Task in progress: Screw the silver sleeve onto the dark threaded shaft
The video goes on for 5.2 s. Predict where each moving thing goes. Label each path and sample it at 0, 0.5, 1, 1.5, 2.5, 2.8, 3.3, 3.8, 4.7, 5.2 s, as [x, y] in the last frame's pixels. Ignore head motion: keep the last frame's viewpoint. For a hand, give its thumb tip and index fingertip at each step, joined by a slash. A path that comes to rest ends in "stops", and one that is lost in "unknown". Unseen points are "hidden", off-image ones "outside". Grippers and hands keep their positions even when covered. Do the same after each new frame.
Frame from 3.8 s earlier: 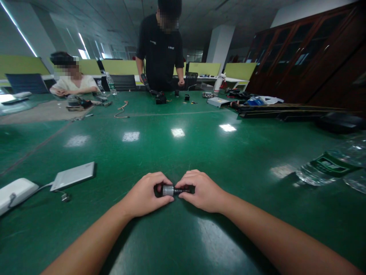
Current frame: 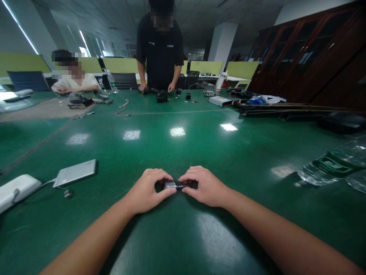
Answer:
dark threaded shaft: [189, 184] [186, 188] [187, 187] [188, 187] [190, 185] [192, 182] [194, 178] [188, 185] stops
right hand: [182, 191]/[177, 185] [180, 193]/[176, 188] [180, 192]/[176, 189] [181, 192]/[176, 189] [183, 191]/[182, 188] [186, 186]/[185, 185] [188, 183]/[186, 181] [182, 190]/[177, 186] [181, 192]/[177, 188] [182, 192]/[178, 189]

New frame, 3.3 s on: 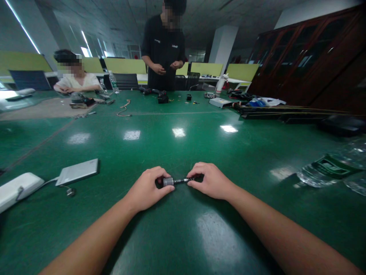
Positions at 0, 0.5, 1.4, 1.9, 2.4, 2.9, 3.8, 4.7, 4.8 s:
dark threaded shaft: [196, 178] [190, 184] [189, 186] [189, 186] [190, 186] [190, 186] [197, 176] [187, 187] [187, 187]
right hand: [189, 183]/[187, 181] [183, 190]/[179, 185] [182, 191]/[178, 188] [184, 191]/[180, 188] [185, 191]/[181, 189] [183, 191]/[181, 188] [193, 180]/[190, 180] [180, 192]/[178, 188] [180, 192]/[178, 189]

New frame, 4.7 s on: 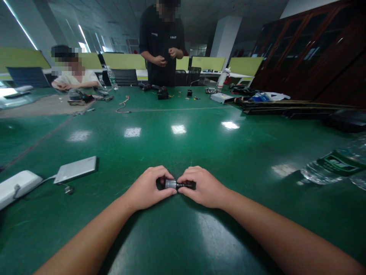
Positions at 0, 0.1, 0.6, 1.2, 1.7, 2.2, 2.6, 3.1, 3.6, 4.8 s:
dark threaded shaft: [186, 185] [186, 185] [187, 185] [189, 184] [190, 184] [192, 182] [198, 176] [193, 180] [187, 186] [189, 185]
right hand: [179, 190]/[177, 186] [179, 190]/[177, 187] [180, 190]/[178, 187] [183, 189]/[180, 187] [183, 190]/[181, 187] [186, 188]/[185, 186] [193, 181]/[191, 180] [186, 187]/[183, 183] [180, 192]/[176, 188] [183, 191]/[180, 188]

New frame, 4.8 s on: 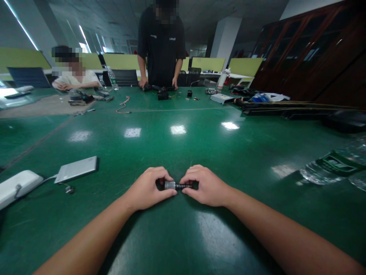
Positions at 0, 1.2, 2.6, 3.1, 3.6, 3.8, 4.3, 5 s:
dark threaded shaft: [189, 185] [195, 176] [187, 186] [188, 185] [190, 184] [191, 184] [194, 180] [191, 182]
right hand: [183, 190]/[180, 188] [189, 180]/[186, 178] [180, 192]/[176, 188] [182, 192]/[180, 188] [184, 190]/[182, 188] [185, 190]/[183, 187] [188, 185]/[186, 183] [185, 188]/[180, 183]

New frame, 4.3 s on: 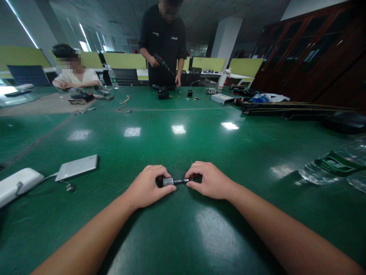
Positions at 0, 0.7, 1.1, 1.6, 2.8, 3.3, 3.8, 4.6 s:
dark threaded shaft: [194, 179] [191, 181] [187, 183] [186, 184] [191, 183] [192, 181] [196, 173] [185, 182]
right hand: [188, 184]/[186, 182] [185, 187]/[181, 182] [180, 186]/[176, 184] [179, 188]/[175, 185] [185, 187]/[181, 185] [185, 188]/[183, 185] [191, 178]/[189, 176] [179, 187]/[175, 183]

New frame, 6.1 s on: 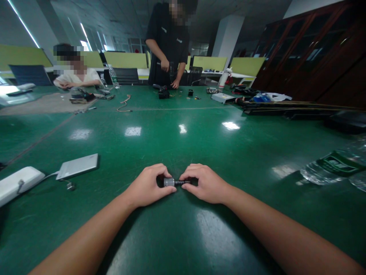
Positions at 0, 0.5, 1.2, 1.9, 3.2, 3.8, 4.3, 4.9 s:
dark threaded shaft: [190, 182] [192, 180] [198, 170] [188, 181] [189, 184] [191, 181] [193, 179] [194, 175]
right hand: [183, 186]/[179, 184] [184, 186]/[183, 184] [192, 175]/[190, 174] [182, 187]/[178, 183] [182, 190]/[179, 186] [184, 187]/[182, 185] [186, 185]/[184, 183] [187, 180]/[184, 178]

